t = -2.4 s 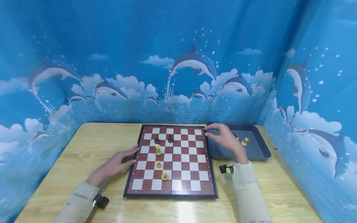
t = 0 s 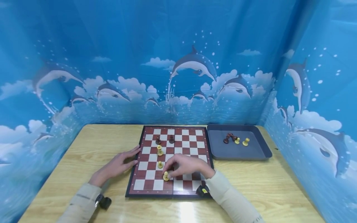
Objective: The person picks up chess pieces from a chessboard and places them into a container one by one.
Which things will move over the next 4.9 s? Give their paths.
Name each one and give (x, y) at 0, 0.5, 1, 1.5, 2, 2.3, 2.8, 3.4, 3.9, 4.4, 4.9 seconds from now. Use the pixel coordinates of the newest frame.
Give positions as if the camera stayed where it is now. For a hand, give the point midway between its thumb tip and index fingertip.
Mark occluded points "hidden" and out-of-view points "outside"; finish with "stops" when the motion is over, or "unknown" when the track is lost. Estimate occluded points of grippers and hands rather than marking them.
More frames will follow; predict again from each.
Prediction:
tall cream chess piece: (166, 176) (166, 176) (169, 167) (178, 159) (191, 151) (199, 145) (209, 135) (220, 131) (227, 130) (233, 131) (236, 134)
right hand: (165, 176) (164, 176) (167, 166) (176, 158) (189, 150) (197, 144) (208, 134) (219, 129) (226, 128) (231, 129) (235, 132)

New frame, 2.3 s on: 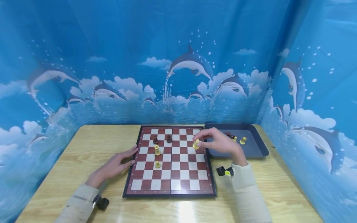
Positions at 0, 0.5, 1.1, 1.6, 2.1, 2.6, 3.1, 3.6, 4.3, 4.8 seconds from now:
tall cream chess piece: (196, 144) (206, 135) (217, 130) (224, 129) (230, 130) (233, 133) (233, 136) (232, 138) (225, 133) (225, 133)
right hand: (194, 143) (205, 133) (216, 128) (223, 127) (228, 128) (232, 131) (233, 134) (233, 136) (230, 131) (215, 131)

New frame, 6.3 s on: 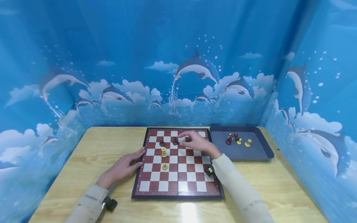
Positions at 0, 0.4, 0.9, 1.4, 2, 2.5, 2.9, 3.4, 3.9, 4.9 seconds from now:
dark brown chess piece: (175, 141) (175, 141) (175, 143) (177, 133) (194, 131) (213, 130) (220, 131) (231, 133) (237, 135) (240, 139)
right hand: (178, 141) (173, 140) (172, 143) (176, 132) (193, 129) (212, 128) (219, 128) (231, 130) (237, 133) (241, 138)

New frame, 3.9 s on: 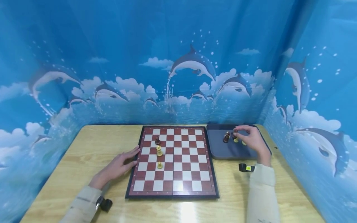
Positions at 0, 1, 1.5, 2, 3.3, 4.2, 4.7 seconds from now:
dark brown chess piece: (234, 134) (237, 138) (234, 139) (233, 142) hidden (232, 142) (232, 142)
right hand: (234, 132) (238, 137) (236, 138) (234, 139) (207, 128) (171, 155) (161, 165)

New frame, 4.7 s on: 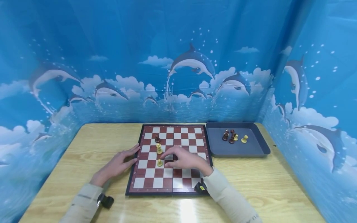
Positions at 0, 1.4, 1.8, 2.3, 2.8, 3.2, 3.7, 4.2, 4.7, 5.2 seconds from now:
cream chess pawn: (160, 163) (160, 162) (165, 158) (180, 143) (190, 138) (200, 133) (214, 130) (221, 129) (232, 130) (239, 133)
right hand: (161, 163) (158, 163) (163, 158) (177, 144) (188, 137) (198, 132) (212, 129) (220, 129) (231, 128) (239, 131)

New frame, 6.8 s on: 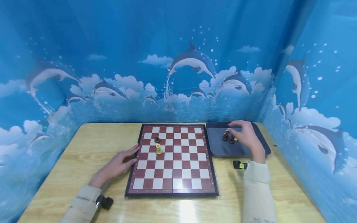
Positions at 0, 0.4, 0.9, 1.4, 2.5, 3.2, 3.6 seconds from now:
right hand: (228, 128) (210, 129) (180, 135) (164, 142) (155, 150) (157, 144) (160, 145)

